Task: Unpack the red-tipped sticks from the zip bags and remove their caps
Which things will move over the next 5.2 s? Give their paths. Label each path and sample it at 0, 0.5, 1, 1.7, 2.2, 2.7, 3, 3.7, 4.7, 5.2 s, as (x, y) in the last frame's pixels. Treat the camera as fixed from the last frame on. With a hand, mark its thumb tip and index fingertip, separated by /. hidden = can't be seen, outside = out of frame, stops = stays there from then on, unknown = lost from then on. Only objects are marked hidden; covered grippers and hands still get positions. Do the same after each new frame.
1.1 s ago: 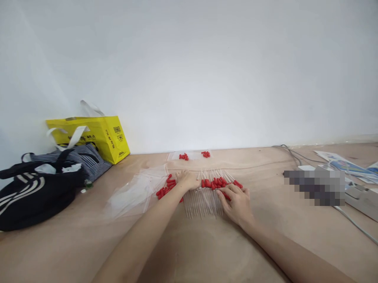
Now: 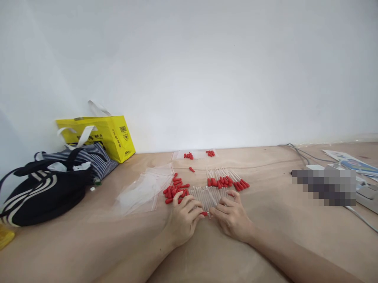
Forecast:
red rubber cap: (204, 214) (204, 217) (189, 203) (167, 191) hidden hidden hidden hidden hidden hidden
clear glass stick: (210, 215) (210, 217) (215, 199) (218, 200) hidden hidden hidden hidden hidden hidden
red rubber cap: hidden hidden (209, 182) (209, 182) (213, 180) (201, 195) (201, 216) (205, 215) (179, 203) (165, 188)
clear glass stick: hidden hidden hidden hidden hidden (208, 185) (208, 215) (210, 215) (225, 201) (222, 198)
left hand: (203, 213)/(205, 215) (200, 216)/(203, 220) (183, 202)/(187, 201) (173, 186)/(172, 186) (220, 181)/(211, 183) (200, 197)/(198, 200) (198, 216)/(200, 218) (205, 215)/(201, 218) (183, 204)/(185, 209) (164, 189)/(167, 181)
right hand: (218, 213)/(211, 214) (219, 215)/(212, 218) (225, 202)/(216, 197) (220, 199)/(213, 198) (230, 190)/(225, 188) (224, 195)/(220, 183) (212, 214)/(205, 209) (217, 213)/(214, 217) (228, 205)/(223, 208) (227, 198)/(215, 192)

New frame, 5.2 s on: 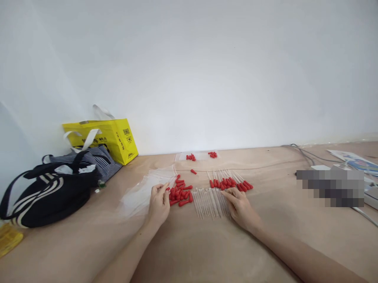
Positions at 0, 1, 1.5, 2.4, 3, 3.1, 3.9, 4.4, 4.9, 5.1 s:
red rubber cap: hidden hidden hidden hidden (204, 210) (205, 212) (196, 201) (169, 185) (169, 191) hidden
clear glass stick: hidden hidden hidden (206, 204) (211, 211) (211, 212) (223, 200) (219, 197) hidden hidden
left hand: (167, 190)/(170, 182) (172, 187)/(171, 180) (186, 192)/(189, 189) (201, 208)/(209, 199) (208, 211)/(205, 212) (207, 212)/(205, 213) (194, 201)/(197, 200) (169, 187)/(171, 180) (175, 187)/(172, 184) (169, 184)/(168, 184)
right hand: (230, 200)/(219, 194) (232, 178)/(233, 177) (228, 177)/(227, 176) (212, 207)/(207, 204) (217, 210)/(212, 211) (216, 211)/(214, 214) (227, 199)/(220, 198) (224, 199)/(214, 193) (215, 204)/(211, 201) (217, 202)/(213, 202)

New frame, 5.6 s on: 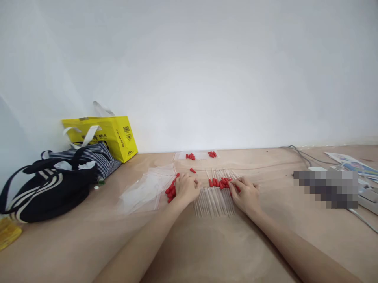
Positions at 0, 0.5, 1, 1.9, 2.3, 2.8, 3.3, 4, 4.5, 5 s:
clear stick with red cap: (210, 182) (216, 181) (203, 201) (211, 200) (208, 204) (209, 205) (211, 204) (223, 187) hidden hidden
left hand: (199, 183)/(197, 185) (213, 178)/(207, 177) (201, 195)/(201, 203) (204, 199)/(210, 195) (196, 205)/(200, 208) (195, 208)/(199, 211) (200, 201)/(203, 205) (178, 200)/(182, 202) (198, 193)/(200, 193) (200, 192)/(202, 188)
right hand: (232, 184)/(230, 185) (234, 183)/(232, 184) (210, 206)/(210, 199) (215, 203)/(208, 202) (214, 203)/(211, 205) (215, 203)/(216, 212) (215, 204)/(211, 203) (229, 188)/(226, 188) (235, 189)/(234, 192) (231, 191)/(231, 193)

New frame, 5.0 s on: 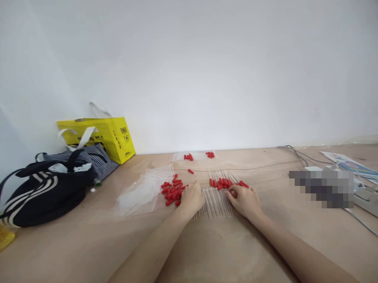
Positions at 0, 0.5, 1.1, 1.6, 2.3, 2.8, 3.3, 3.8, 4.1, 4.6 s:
red rubber cap: hidden hidden (211, 188) (191, 200) (199, 209) (189, 204) (168, 187) (166, 190) hidden hidden
clear glass stick: hidden hidden (202, 190) (203, 191) (206, 210) (216, 203) (225, 197) hidden hidden hidden
left hand: (198, 194)/(199, 190) (187, 202)/(189, 204) (197, 198)/(200, 197) (194, 200)/(196, 199) (197, 209)/(199, 211) (189, 205)/(192, 208) (171, 188)/(171, 186) stops
right hand: (228, 192)/(228, 194) (226, 184)/(228, 184) (214, 191)/(213, 192) (215, 205)/(209, 198) (213, 208)/(209, 211) (220, 203)/(216, 207) (226, 191)/(222, 189) (218, 195)/(214, 194) (212, 199)/(213, 193) (222, 183)/(225, 186)

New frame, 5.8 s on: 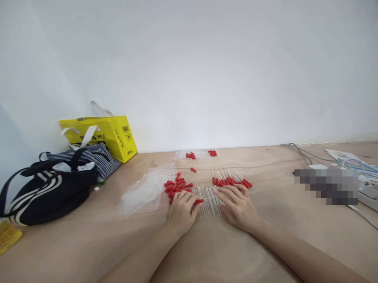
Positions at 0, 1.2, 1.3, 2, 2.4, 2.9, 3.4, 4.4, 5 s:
red rubber cap: (198, 201) (206, 209) (206, 209) (162, 186) (165, 192) (165, 194) stops
clear glass stick: (210, 198) (212, 210) (212, 210) (226, 195) hidden hidden hidden hidden hidden
red rubber cap: hidden hidden hidden hidden hidden hidden (239, 186) (207, 201) (197, 201)
clear glass stick: hidden hidden hidden hidden hidden hidden hidden (199, 190) (207, 199)
left hand: (201, 203)/(200, 203) (203, 207)/(204, 213) (200, 205)/(201, 212) (165, 188)/(164, 186) (165, 185)/(162, 193) (164, 188)/(162, 191) (164, 186)/(161, 184) (204, 203)/(206, 209) (199, 201)/(200, 203)
right hand: (219, 203)/(213, 193) (220, 207)/(216, 210) (223, 205)/(219, 208) (230, 191)/(224, 189) (225, 196)/(221, 190) (229, 190)/(226, 189) (234, 182)/(235, 182) (212, 204)/(209, 204) (211, 204)/(206, 197)

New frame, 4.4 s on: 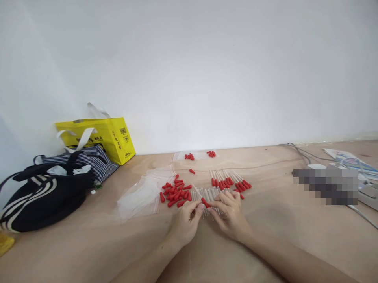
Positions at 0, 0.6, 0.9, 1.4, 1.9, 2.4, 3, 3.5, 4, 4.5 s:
red rubber cap: (206, 203) (196, 204) (202, 206) (204, 212) (203, 211) (194, 204) (170, 189) hidden hidden hidden
clear glass stick: (197, 192) (206, 201) (208, 206) (209, 212) (209, 211) (225, 194) (218, 197) hidden hidden hidden
left hand: (202, 205)/(205, 211) (198, 204)/(199, 205) (202, 207)/(204, 205) (200, 211)/(202, 216) (198, 210)/(200, 218) (192, 205)/(195, 203) (172, 190)/(175, 186) (176, 192)/(176, 187) (183, 197)/(186, 197) (184, 198)/(186, 199)
right hand: (211, 207)/(208, 206) (210, 206)/(205, 199) (212, 206)/(206, 204) (215, 211)/(210, 214) (216, 213)/(210, 213) (232, 197)/(223, 191) (220, 197)/(213, 197) (220, 194)/(216, 195) (244, 180)/(243, 181) (247, 179)/(245, 179)

